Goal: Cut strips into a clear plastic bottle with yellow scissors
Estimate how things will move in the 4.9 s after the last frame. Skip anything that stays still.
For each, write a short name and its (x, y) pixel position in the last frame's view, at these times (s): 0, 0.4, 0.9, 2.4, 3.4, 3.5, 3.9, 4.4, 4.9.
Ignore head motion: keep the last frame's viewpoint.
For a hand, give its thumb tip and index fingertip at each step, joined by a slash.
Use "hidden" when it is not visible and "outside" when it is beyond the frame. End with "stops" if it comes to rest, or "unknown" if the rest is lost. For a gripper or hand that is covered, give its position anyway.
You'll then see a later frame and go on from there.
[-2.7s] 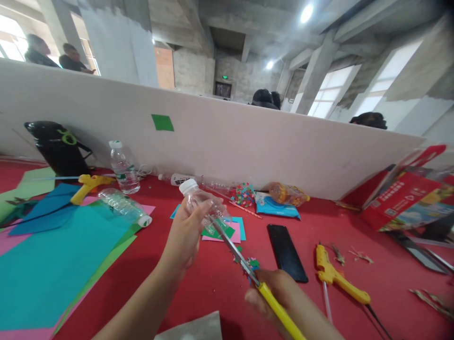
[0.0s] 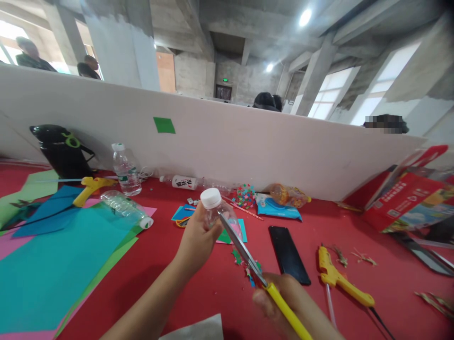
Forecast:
clear cut plastic bottle with white cap: (219, 214) (218, 214) (222, 217) (238, 245) (201, 206) (199, 203) (213, 213) (213, 213) (208, 209)
yellow-handled scissors: (263, 281) (261, 280) (275, 260) (251, 253) (265, 282) (261, 282) (260, 277) stops
left hand: (225, 219)/(228, 209) (229, 217)/(226, 208) (233, 216)/(230, 211) (252, 234)/(256, 235) (207, 195)/(211, 196) (208, 196)/(211, 196) (221, 203)/(221, 202) (223, 203)/(222, 202) (217, 199)/(214, 198)
right hand: (249, 287)/(269, 304) (249, 284)/(270, 303) (250, 264)/(267, 276) (266, 267)/(263, 266) (256, 313)/(274, 305) (252, 307)/(274, 308) (253, 292)/(267, 306) (253, 297)/(259, 297) (243, 297)/(269, 301)

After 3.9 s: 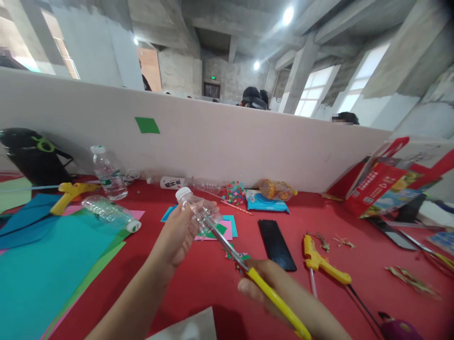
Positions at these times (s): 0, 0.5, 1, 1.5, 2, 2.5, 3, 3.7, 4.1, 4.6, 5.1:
clear cut plastic bottle with white cap: (199, 212) (199, 212) (194, 208) (197, 209) (204, 211) (207, 214) (205, 215) (206, 214) (205, 212) (206, 213) (224, 236)
yellow-handled scissors: (245, 268) (246, 271) (245, 270) (244, 271) (246, 273) (246, 272) (247, 272) (249, 270) (248, 269) (245, 265) (260, 244)
left hand: (207, 202)/(207, 200) (208, 201)/(208, 201) (202, 198)/(200, 197) (205, 198)/(202, 199) (208, 203)/(206, 199) (216, 206)/(212, 204) (216, 207)/(215, 205) (213, 211)/(214, 204) (214, 209)/(212, 202) (216, 209)/(212, 204) (233, 224)/(233, 222)
right hand: (238, 282)/(253, 294) (238, 287)/(246, 288) (229, 288)/(256, 290) (233, 285)/(256, 296) (237, 284)/(256, 295) (239, 282)/(257, 301) (237, 282)/(255, 295) (241, 278)/(255, 291) (233, 278)/(257, 292) (235, 276)/(256, 292) (245, 255)/(259, 259)

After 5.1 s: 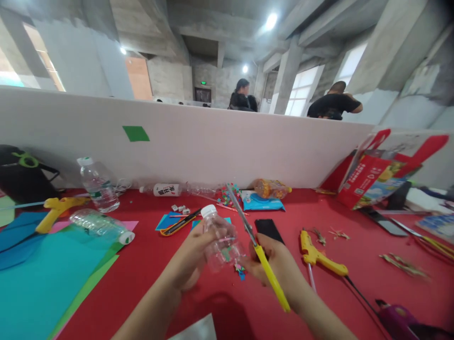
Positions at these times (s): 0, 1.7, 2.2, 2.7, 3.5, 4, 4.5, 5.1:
clear cut plastic bottle with white cap: (219, 239) (221, 247) (220, 242) (180, 212) (190, 216) stops
yellow-handled scissors: (255, 244) (241, 256) (238, 257) (240, 262) (245, 273) stops
left hand: (227, 227)/(227, 224) (233, 236)/(236, 232) (231, 227)/(227, 226) (185, 201)/(190, 203) (195, 204)/(200, 205) (196, 205)/(200, 205) (193, 204)/(195, 205) (194, 204)/(193, 203)
right hand: (240, 257)/(255, 259) (250, 265)/(255, 264) (245, 266)/(252, 265) unknown

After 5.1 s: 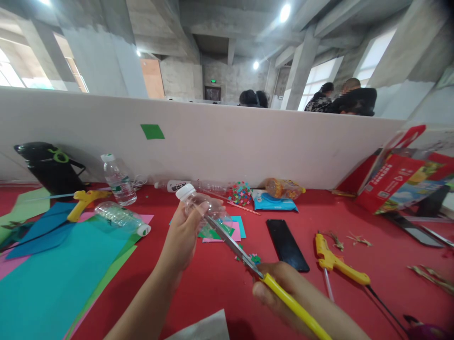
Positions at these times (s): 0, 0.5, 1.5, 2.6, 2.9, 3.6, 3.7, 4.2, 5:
clear cut plastic bottle with white cap: (203, 211) (210, 212) (213, 213) (208, 214) (209, 213) (207, 210) (207, 212) (236, 233) (239, 239)
yellow-handled scissors: (259, 273) (261, 273) (259, 273) (262, 272) (261, 271) (262, 264) (269, 258) (272, 247) (267, 251)
left hand: (209, 200)/(207, 199) (216, 206)/(213, 202) (224, 209)/(220, 204) (220, 212)/(219, 204) (220, 210)/(218, 203) (216, 204)/(214, 201) (215, 205)/(215, 201) (246, 223)/(242, 213) (240, 228)/(244, 220)
right hand: (253, 286)/(270, 298) (257, 286)/(276, 301) (250, 289)/(273, 301) (260, 283)/(275, 297) (251, 283)/(275, 299) (254, 276)/(279, 292) (255, 269)/(277, 279) (258, 260)/(272, 259) (265, 260)/(274, 260)

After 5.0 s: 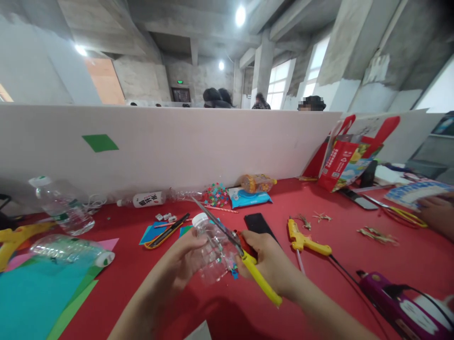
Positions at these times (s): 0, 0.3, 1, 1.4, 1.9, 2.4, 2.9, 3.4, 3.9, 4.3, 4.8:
clear cut plastic bottle with white cap: (211, 247) (210, 251) (208, 246) (189, 235) (167, 225) (171, 226) (169, 226) (165, 224) (165, 225) (173, 225) (182, 226)
yellow-handled scissors: (240, 252) (235, 260) (228, 265) (234, 257) (231, 270) (230, 272) (230, 271) (231, 273) (232, 273) stops
left hand: (210, 236)/(215, 226) (213, 237)/(219, 232) (220, 234)/(214, 227) (198, 220)/(196, 220) (170, 212)/(176, 211) (177, 213)/(182, 213) (176, 213)/(182, 210) (171, 213)/(174, 211) (170, 213)/(170, 211) (177, 218)/(173, 213) (189, 219)/(188, 217)
right hand: (240, 262)/(247, 260) (241, 271)/(245, 266) (237, 274)/(242, 269) (227, 276)/(245, 268) (224, 296)/(251, 293) (223, 300)/(254, 297) (222, 297)/(253, 299) (222, 290)/(252, 302) (218, 299)/(250, 298) (223, 293)/(249, 302) (222, 292)/(251, 301)

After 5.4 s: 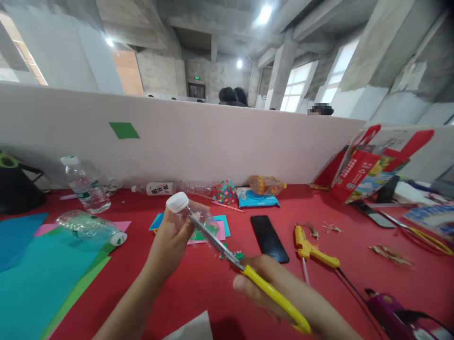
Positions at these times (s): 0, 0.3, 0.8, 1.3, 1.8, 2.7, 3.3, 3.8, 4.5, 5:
clear cut plastic bottle with white cap: (191, 216) (191, 217) (191, 216) (191, 216) (190, 218) (216, 246) (217, 244) (216, 241) (181, 216) (192, 216)
yellow-handled scissors: (240, 266) (241, 266) (244, 266) (242, 267) (249, 257) (242, 250) (235, 258) (232, 257) (241, 270) (235, 262)
left hand: (202, 212)/(199, 208) (201, 212)/(197, 208) (197, 215)/(197, 207) (196, 216)/(198, 209) (199, 212)/(198, 206) (220, 234)/(226, 225) (229, 229)/(225, 223) (228, 227)/(226, 223) (186, 203)/(191, 203) (201, 206)/(201, 207)
right hand: (230, 283)/(254, 295) (228, 281)/(252, 295) (237, 275)/(252, 295) (234, 275)/(252, 294) (234, 269)/(256, 274) (245, 260)/(254, 260) (242, 260)/(245, 264) (236, 260)/(244, 262) (232, 284)/(260, 294) (223, 296)/(256, 288)

